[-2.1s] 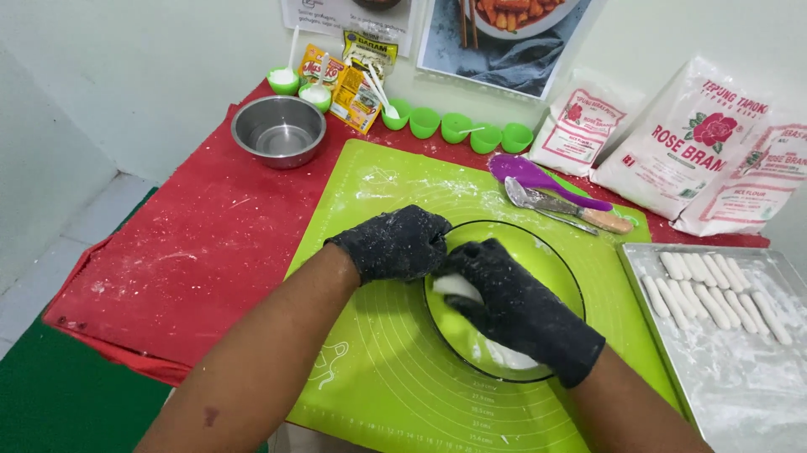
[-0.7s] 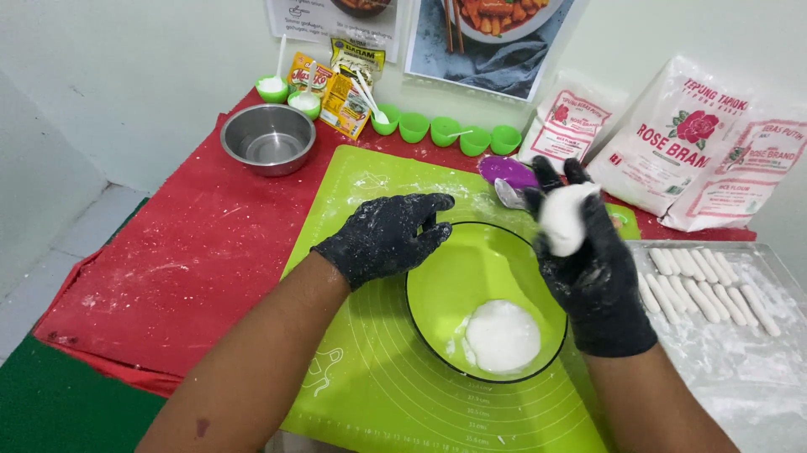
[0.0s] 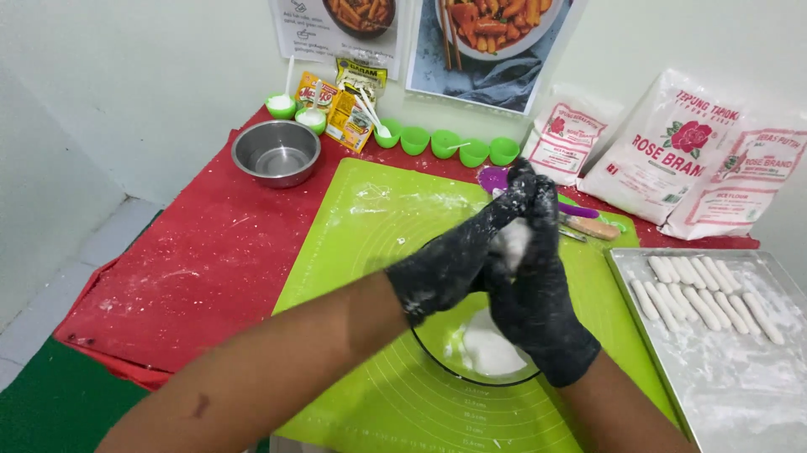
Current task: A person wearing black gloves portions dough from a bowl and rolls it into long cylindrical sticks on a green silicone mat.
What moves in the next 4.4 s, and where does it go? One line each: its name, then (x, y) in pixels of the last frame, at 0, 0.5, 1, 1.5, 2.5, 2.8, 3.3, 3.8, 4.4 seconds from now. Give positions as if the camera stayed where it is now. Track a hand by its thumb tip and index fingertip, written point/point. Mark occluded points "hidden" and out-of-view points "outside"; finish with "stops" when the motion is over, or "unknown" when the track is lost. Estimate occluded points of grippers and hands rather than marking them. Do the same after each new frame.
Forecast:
white dough ball: (512, 242) (494, 229) (516, 220) (507, 254) (486, 255) (491, 271) (493, 269) (482, 275) (466, 227)
left hand: (496, 211)/(521, 201) (481, 177)/(524, 205) (497, 176)/(526, 193) (489, 184)/(517, 220) (494, 201)/(509, 230) (515, 232)/(528, 230) (511, 224)/(530, 234) (461, 199)/(502, 224) (457, 177)/(463, 228)
right hand: (480, 249)/(524, 194) (459, 263)/(495, 189) (514, 257)/(516, 193) (481, 252)/(488, 212) (521, 254)/(592, 175) (509, 293)/(583, 190) (508, 291)/(568, 181) (468, 267)/(465, 236) (502, 296)/(530, 195)

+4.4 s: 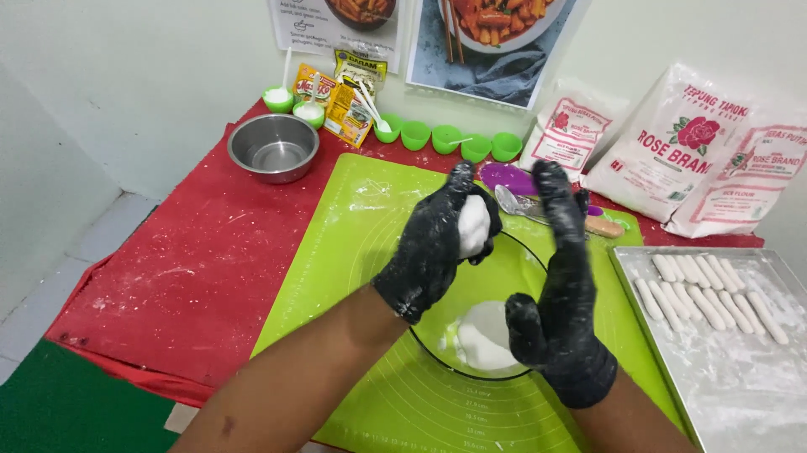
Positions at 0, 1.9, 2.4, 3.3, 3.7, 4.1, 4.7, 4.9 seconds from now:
white dough ball: (472, 226) (506, 265) (487, 247) (453, 215) (538, 269) (482, 215) (566, 267) (593, 228)
left hand: (464, 175)/(469, 228) (490, 213)/(511, 192) (468, 205)/(481, 180) (482, 239)/(482, 193) (505, 186)/(553, 234) (485, 192)/(519, 204) (517, 205)/(551, 237) (512, 200)/(543, 216)
right hand: (511, 298)/(540, 195) (470, 285)/(492, 221) (491, 288)/(474, 225) (475, 299)/(458, 229) (497, 265)/(509, 225) (492, 289)/(507, 208) (540, 246)/(554, 226) (492, 265)/(498, 222)

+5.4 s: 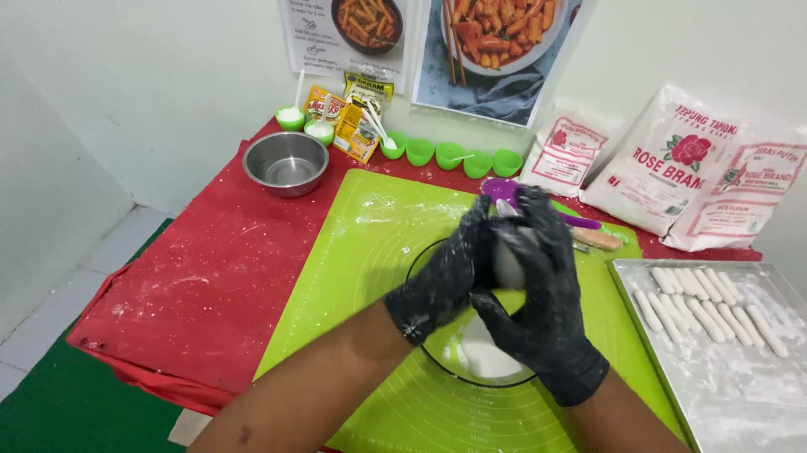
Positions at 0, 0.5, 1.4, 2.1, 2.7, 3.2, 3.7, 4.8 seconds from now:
white dough ball: (508, 258) (500, 242) (468, 212) (591, 262) (516, 238) (460, 219) (552, 280) (600, 265)
left hand: (483, 192)/(530, 217) (483, 200)/(520, 204) (476, 182)/(501, 196) (504, 204)/(550, 246) (481, 199)/(542, 230) (461, 195)/(488, 197) (484, 203)/(553, 244) (528, 225)/(563, 263)
right hand: (473, 286)/(503, 225) (536, 257)/(534, 205) (559, 273)/(523, 217) (486, 289)/(494, 237) (482, 279)/(498, 237) (477, 321)/(467, 240) (525, 259)/(527, 251) (582, 235)/(564, 227)

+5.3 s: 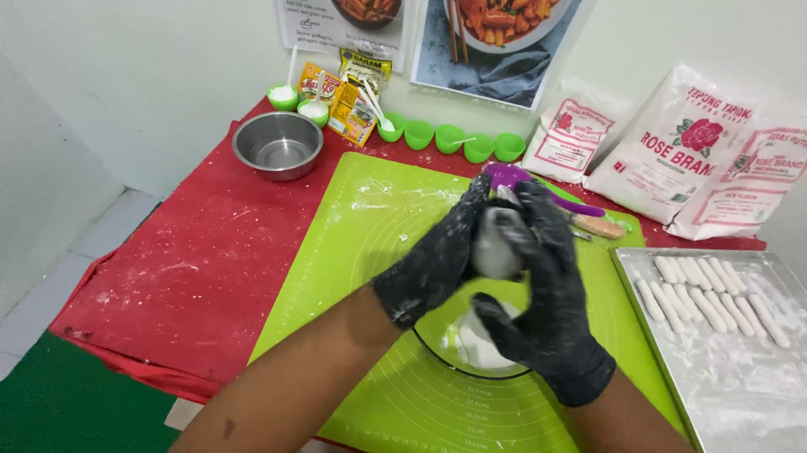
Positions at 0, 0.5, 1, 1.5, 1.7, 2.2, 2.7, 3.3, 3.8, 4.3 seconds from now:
white dough ball: (497, 244) (534, 222) (535, 277) (455, 219) (464, 235) (556, 228) (490, 254) (474, 260) (462, 315) (462, 315)
clear glass bowl with dark rim: (482, 302) (482, 302) (482, 302) (482, 302) (482, 302) (482, 302) (482, 302) (480, 303) (480, 299) (468, 311)
left hand: (509, 179)/(555, 205) (495, 184)/(534, 221) (495, 188)/(543, 214) (434, 167)/(480, 183) (450, 164)/(468, 204) (524, 231)/(544, 208) (477, 166)/(528, 201) (451, 223)/(442, 227) (434, 229)/(437, 231) (431, 250)/(416, 242)
right hand: (478, 291)/(502, 217) (561, 242)/(552, 197) (506, 265)/(513, 230) (497, 317)/(482, 234) (490, 300)/(507, 236) (586, 250)/(575, 214) (465, 286)/(487, 226) (452, 271)/(475, 239) (497, 269)/(496, 250) (484, 321)/(482, 330)

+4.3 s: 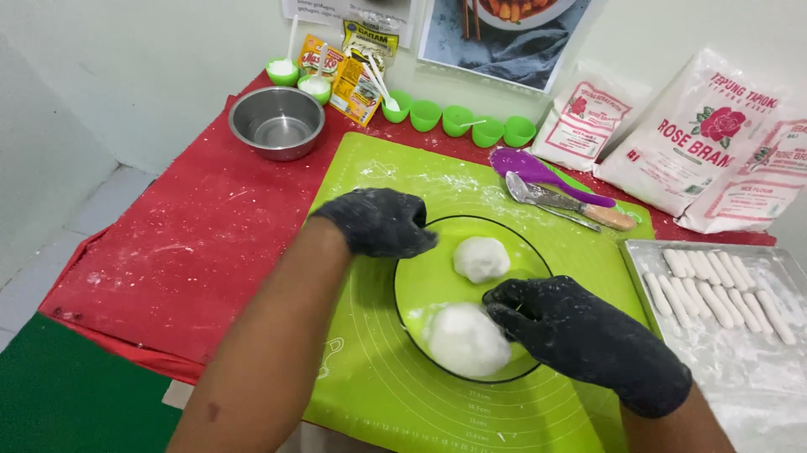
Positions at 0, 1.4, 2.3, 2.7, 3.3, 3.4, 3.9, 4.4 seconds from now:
flattened white dough lump: (468, 340) (410, 325) (403, 320) (414, 333) (401, 327) (402, 329) (408, 329) (400, 322)
clear glass bowl with dark rim: (475, 299) (465, 304) (462, 305) (465, 318) (459, 326) stops
left hand: (439, 236)/(423, 227) (463, 222)/(482, 223) (463, 226)/(468, 221) (474, 231)/(460, 226) (447, 243)/(437, 245) stops
right hand: (493, 311)/(489, 319) (426, 377)/(406, 307) (399, 342)/(394, 286) (437, 386)/(415, 292) (401, 358)/(391, 294) (400, 365)/(390, 294) (423, 381)/(401, 297) (402, 347)/(395, 291)

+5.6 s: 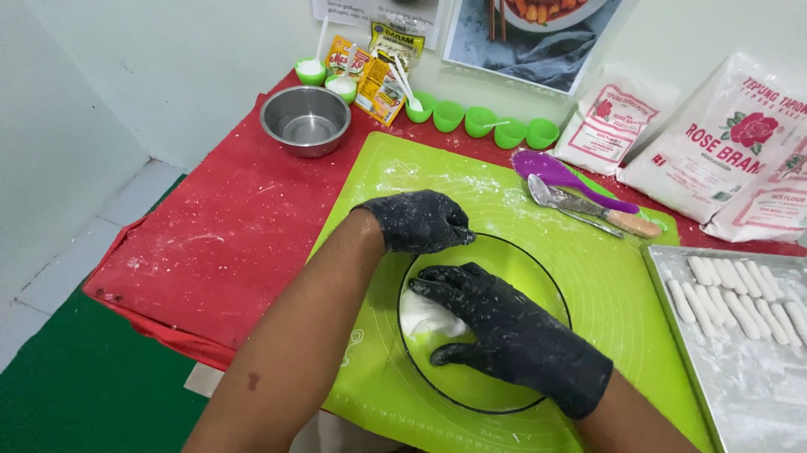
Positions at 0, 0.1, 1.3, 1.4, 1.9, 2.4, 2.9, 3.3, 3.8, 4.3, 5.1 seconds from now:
flattened white dough lump: (430, 313) (429, 312) (448, 268) (448, 268) (462, 279) (460, 281) (471, 272) (471, 276) (470, 281) (466, 286) (477, 286)
clear glass bowl with dark rim: (484, 322) (486, 323) (472, 307) (461, 300) (470, 312) (473, 310) (486, 307) (486, 309) (483, 306) stops
left hand: (473, 238)/(454, 247) (473, 238)/(455, 246) (467, 222)/(482, 218) (471, 212)/(480, 208) (451, 226)/(461, 227) (471, 221)/(476, 222) (465, 222)/(469, 222) (464, 221)/(469, 224) (466, 219)/(472, 222) (468, 224)/(476, 221) (475, 224)/(480, 220)
right hand: (430, 352)/(422, 282) (427, 343)/(421, 281) (523, 271)/(512, 250) (530, 271)/(523, 257) (464, 288)/(458, 239) (459, 278)/(461, 243) (486, 279)/(481, 234) (477, 283)/(470, 242) (478, 287)/(468, 243) (466, 306)/(440, 283) (478, 301)/(464, 266)

